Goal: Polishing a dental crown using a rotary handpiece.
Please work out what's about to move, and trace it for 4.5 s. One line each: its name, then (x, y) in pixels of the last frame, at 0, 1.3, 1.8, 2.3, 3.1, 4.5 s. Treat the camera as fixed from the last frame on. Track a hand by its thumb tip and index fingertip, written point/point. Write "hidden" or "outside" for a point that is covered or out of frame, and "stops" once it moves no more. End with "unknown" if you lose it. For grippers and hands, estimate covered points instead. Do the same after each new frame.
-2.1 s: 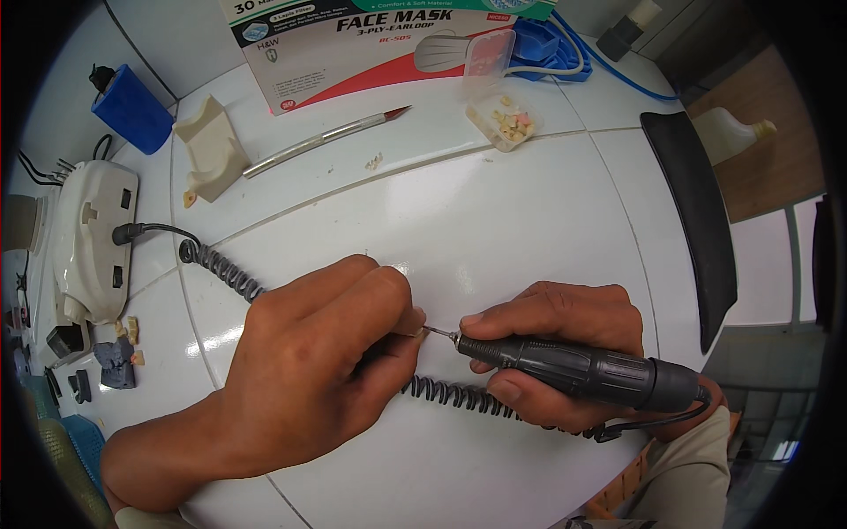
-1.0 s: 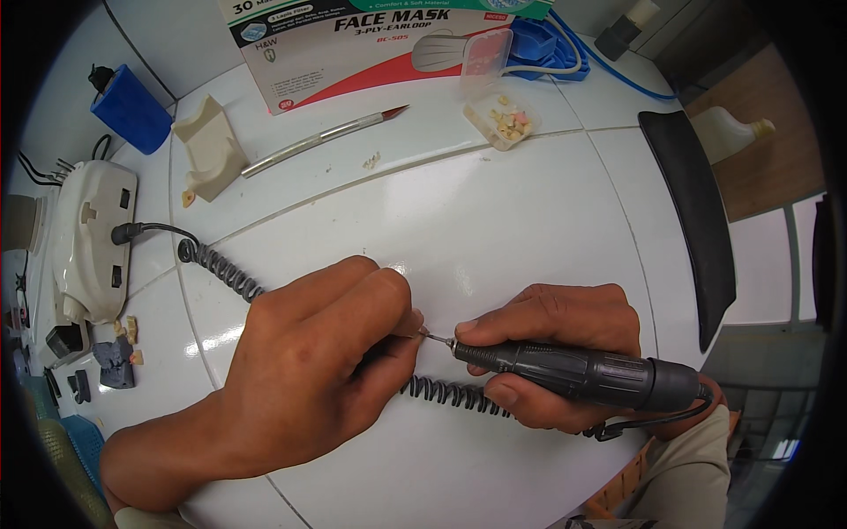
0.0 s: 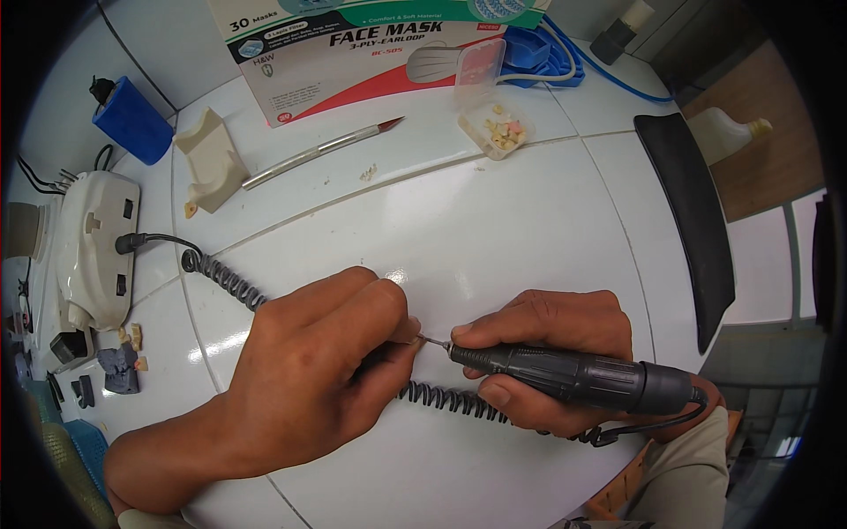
left hand: (392, 347)/(392, 335) (391, 346)/(390, 334) (391, 348)/(390, 339) (393, 349)/(389, 339) (394, 347)/(389, 340) (397, 337)/(421, 311)

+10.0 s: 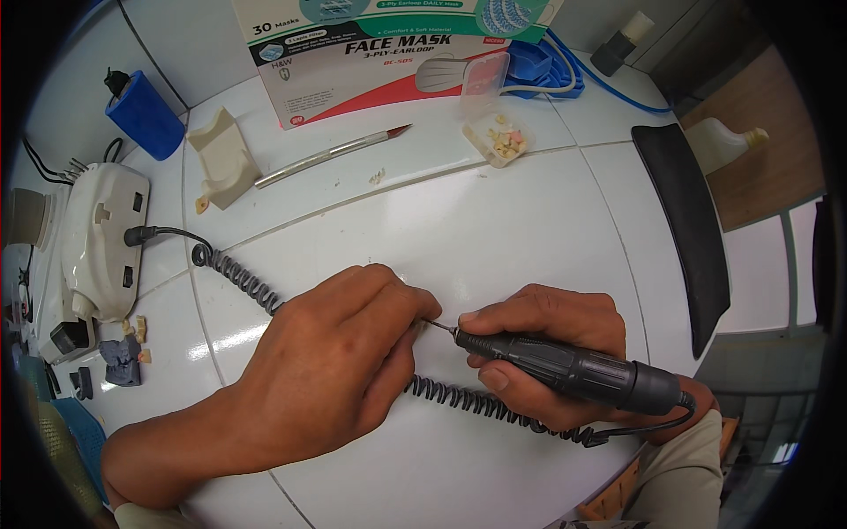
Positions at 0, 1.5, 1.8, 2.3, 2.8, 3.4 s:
small ivory dental crown: hidden (406, 315) (413, 320) (413, 330) (420, 333) (420, 335)
left hand: (395, 336)/(428, 314) (402, 329)/(406, 308) (409, 328)/(407, 311) (403, 336)/(403, 321) (413, 342)/(406, 325) (409, 348)/(406, 330)
right hand: (480, 376)/(470, 321) (481, 388)/(467, 331) (496, 385)/(480, 327) (485, 388)/(467, 325) (483, 386)/(469, 322) (486, 381)/(471, 324)

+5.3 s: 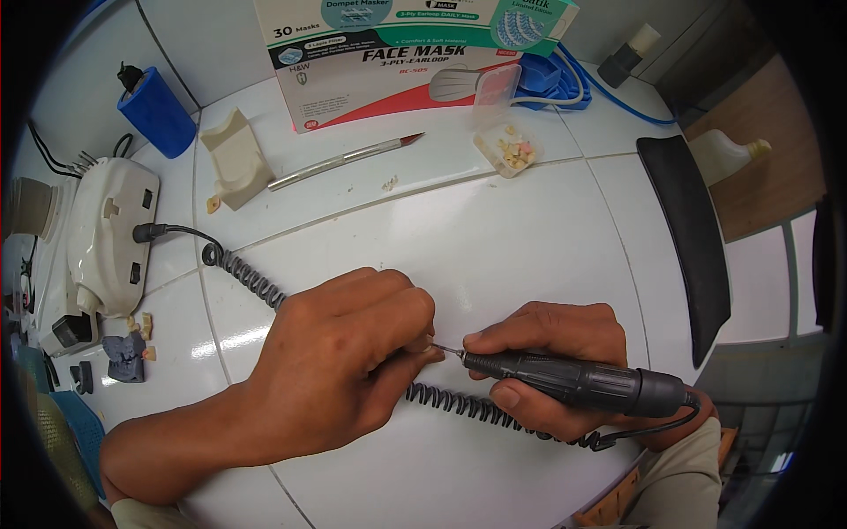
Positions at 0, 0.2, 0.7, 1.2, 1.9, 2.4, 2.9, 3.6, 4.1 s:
left hand: (413, 357)/(405, 353) (413, 359)/(403, 354) (416, 358)/(406, 352) (418, 358)/(408, 348) (415, 351)/(411, 337) (426, 352)/(432, 328) (412, 352)/(442, 323) (415, 350)/(428, 332) (410, 353)/(415, 337)

